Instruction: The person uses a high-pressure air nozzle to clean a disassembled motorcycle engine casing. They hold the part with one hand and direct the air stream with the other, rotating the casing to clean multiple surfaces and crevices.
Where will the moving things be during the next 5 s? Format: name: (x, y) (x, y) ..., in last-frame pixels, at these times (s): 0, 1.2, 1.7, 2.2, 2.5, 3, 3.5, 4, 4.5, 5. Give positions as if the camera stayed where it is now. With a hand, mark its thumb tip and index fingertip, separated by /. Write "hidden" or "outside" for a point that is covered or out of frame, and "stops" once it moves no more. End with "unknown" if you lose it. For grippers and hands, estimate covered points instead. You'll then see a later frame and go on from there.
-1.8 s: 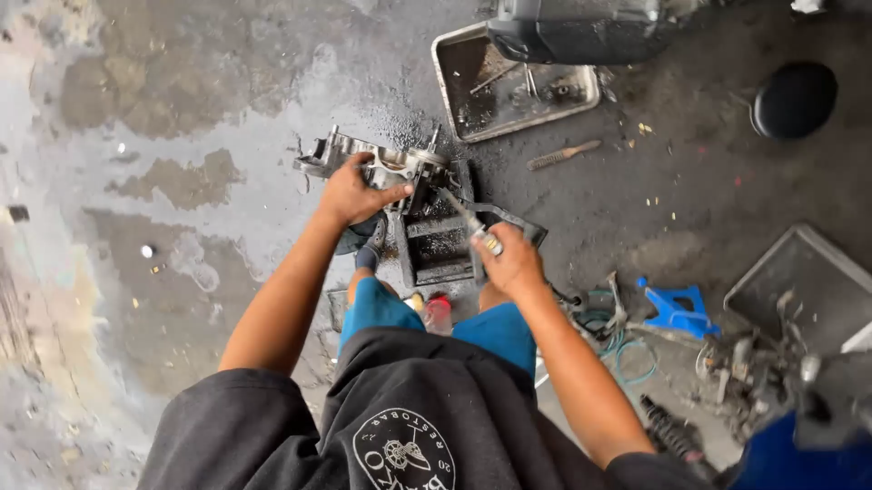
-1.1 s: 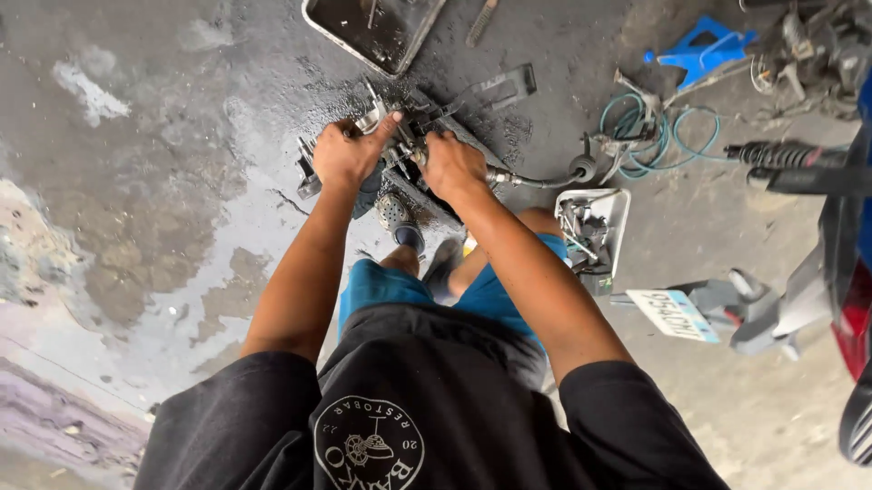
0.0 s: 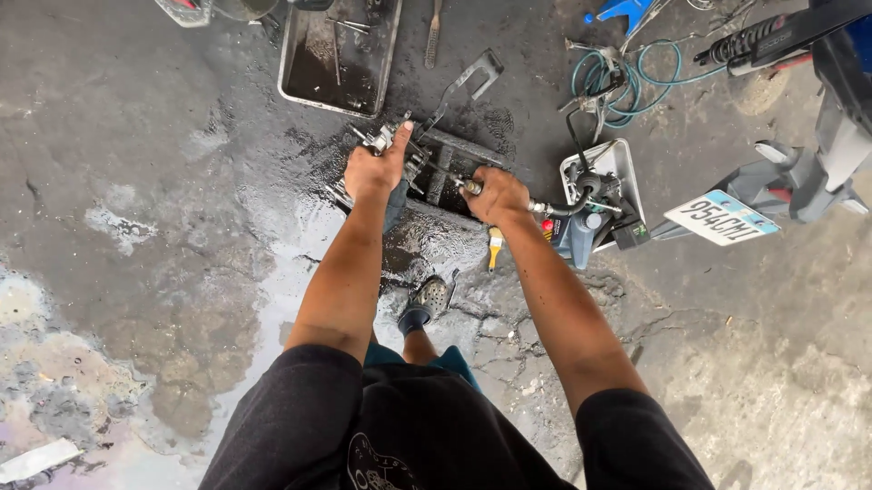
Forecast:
metal engine casing stuffed with a blue rag: (381, 166) (419, 167) (423, 166) (445, 153) (439, 150) (435, 149) (440, 144) (453, 140) (445, 140) (441, 133)
air blow gun on a hose: (473, 188) (468, 216) (458, 219) (456, 211) (467, 207) (447, 201) (443, 203) (459, 200) (452, 181) (454, 176)
left hand: (412, 126)/(378, 161) (431, 116)/(374, 148) (431, 112)/(373, 148) (437, 99)/(390, 143) (428, 94)/(376, 131) (422, 90)/(371, 125) (412, 67)/(380, 107) (425, 72)/(409, 112) (450, 63)/(370, 81) (450, 51)/(362, 69)
right hand: (462, 191)/(471, 190) (471, 224)/(471, 225) (464, 229)/(463, 225) (464, 226)/(460, 213) (469, 221)/(469, 204) (450, 209)/(448, 205) (446, 211)/(444, 206) (456, 202)/(456, 197) (454, 188)/(445, 170) (460, 192)/(453, 164)

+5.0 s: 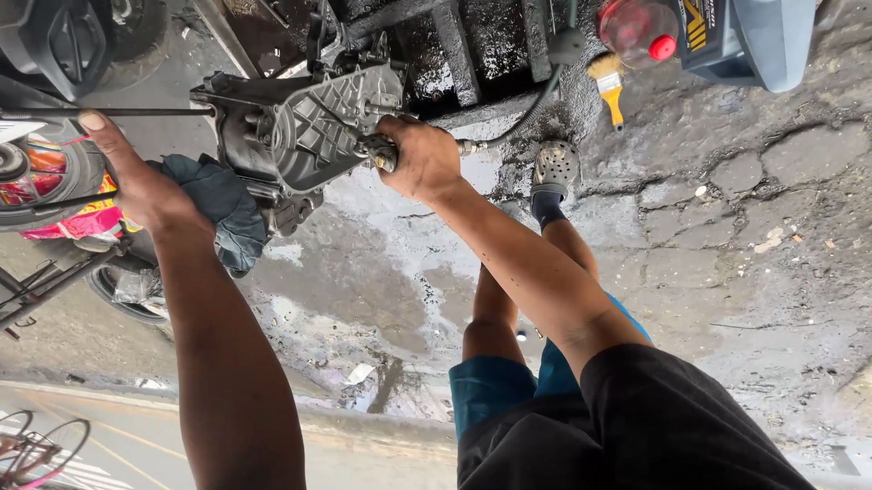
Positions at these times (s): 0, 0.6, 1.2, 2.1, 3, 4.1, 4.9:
metal engine casing stuffed with a blue rag: (293, 139) (291, 137) (286, 148) (275, 151) (264, 156) (242, 179) (217, 215)
air blow gun on a hose: (380, 152) (363, 165) (362, 150) (372, 173) (357, 162) (394, 164) (409, 163)
left hand: (89, 119)/(128, 172) (87, 118)/(96, 195) (93, 125)/(113, 152) (85, 128)/(131, 200) (89, 142)/(133, 208) (132, 166)/(176, 219) (167, 173)/(204, 228)
right hand: (401, 171)/(370, 133) (384, 180)/(361, 173) (382, 162)/(369, 156) (384, 179)/(377, 183) (368, 172)/(359, 161) (395, 176)/(398, 158) (415, 172)/(417, 157)

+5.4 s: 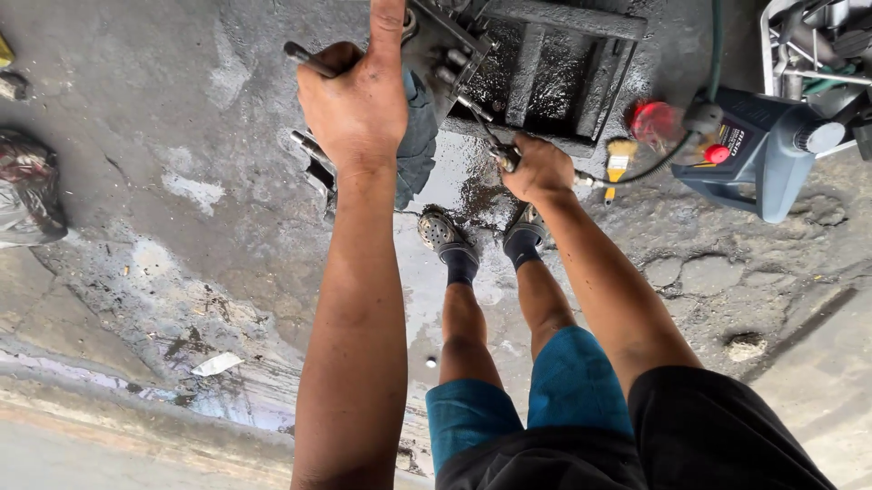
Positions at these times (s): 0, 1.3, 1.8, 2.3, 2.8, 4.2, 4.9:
metal engine casing stuffed with a blue rag: (416, 82) (433, 72) (429, 74) (427, 74) (433, 66) (408, 86) (451, 73)
air blow gun on a hose: (508, 158) (505, 116) (500, 109) (495, 107) (505, 114) (497, 111) (483, 136)
left hand: outside/(375, 76) outside/(352, 40) outside/(353, 78) outside/(367, 78) outside/(341, 87) (294, 17)/(285, 112) outside/(356, 65)
right hand: (505, 162)/(509, 160) (513, 123)/(509, 111) (488, 111)/(489, 115) (505, 125)/(491, 105) (513, 129)/(498, 123) (491, 113)/(491, 107) (489, 142)/(477, 131)

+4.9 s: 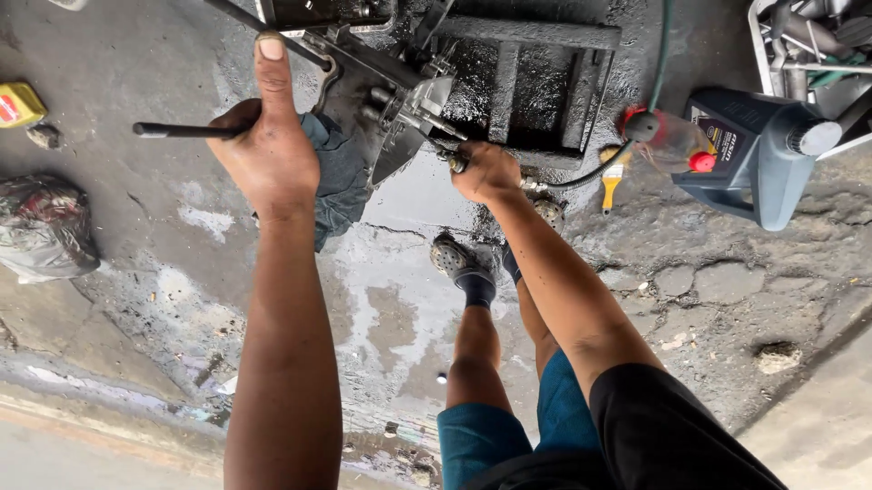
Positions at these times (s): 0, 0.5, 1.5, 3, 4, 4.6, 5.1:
metal engine casing stuffed with a blue rag: (375, 116) (379, 155) (383, 147) (384, 111) (379, 106) stops
air blow gun on a hose: (456, 159) (446, 176) (454, 157) (458, 178) (437, 176) (455, 168) (459, 175)
left hand: (268, 45)/(278, 117) (297, 107)/(293, 181) (282, 76)/(272, 153) outside/(217, 89) (231, 3)/(211, 100) (245, 17)/(215, 91) (238, 27)/(211, 92)
right hand: (462, 165)/(452, 154) (460, 192)/(455, 171) (458, 164)/(452, 169) (449, 182)/(444, 174) (432, 178)/(434, 179) (435, 175)/(438, 172) (454, 184)/(451, 190)

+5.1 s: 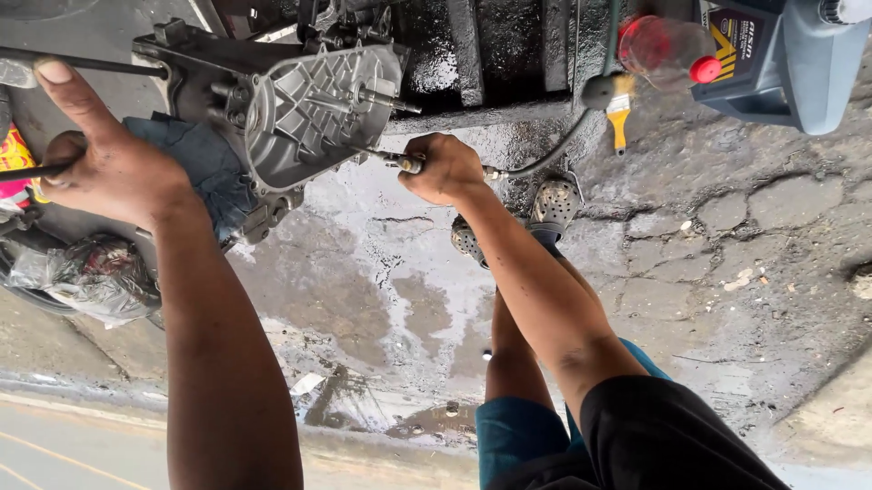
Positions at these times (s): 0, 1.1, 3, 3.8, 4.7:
air blow gun on a hose: (410, 162) (437, 192) (435, 206) (425, 211) (402, 236)
left hand: (56, 80)/(82, 150) (51, 76)/(72, 137) (36, 61)/(21, 106) (39, 50)/(55, 113) (49, 48)/(69, 135)
right hand: (406, 173)/(406, 180) (427, 201)/(429, 197) (423, 214)/(424, 204) (419, 218)/(421, 209) (404, 246)/(402, 242)

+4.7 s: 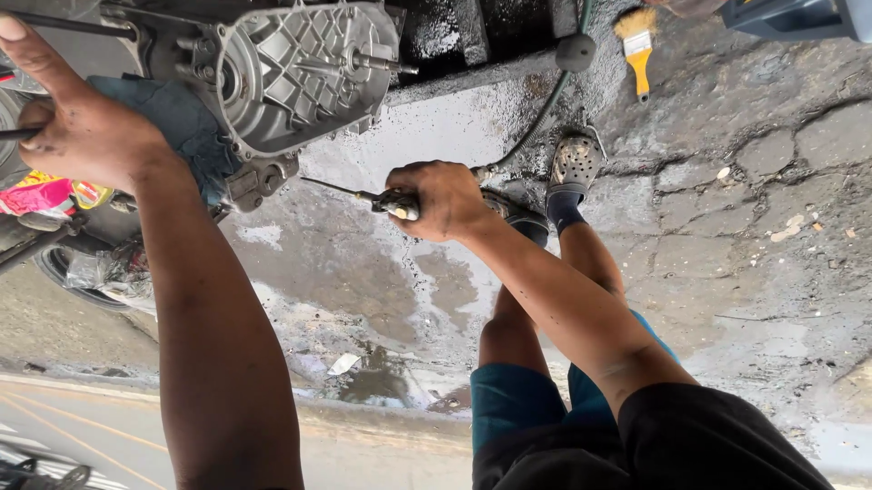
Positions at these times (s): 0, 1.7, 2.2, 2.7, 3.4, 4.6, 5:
metal engine casing stuffed with a blue rag: (252, 88) hidden hidden (257, 92) (261, 96) (264, 66) (270, 61)
air blow gun on a hose: (398, 204) (357, 185) (399, 199) (389, 226) (381, 259) (342, 267) (326, 267)
right hand: (401, 214)/(398, 210) (365, 196)/(360, 187) (399, 205)/(398, 200) (398, 238)/(390, 227) (392, 258)/(391, 262) (368, 281)/(361, 210) (353, 279)/(324, 247)

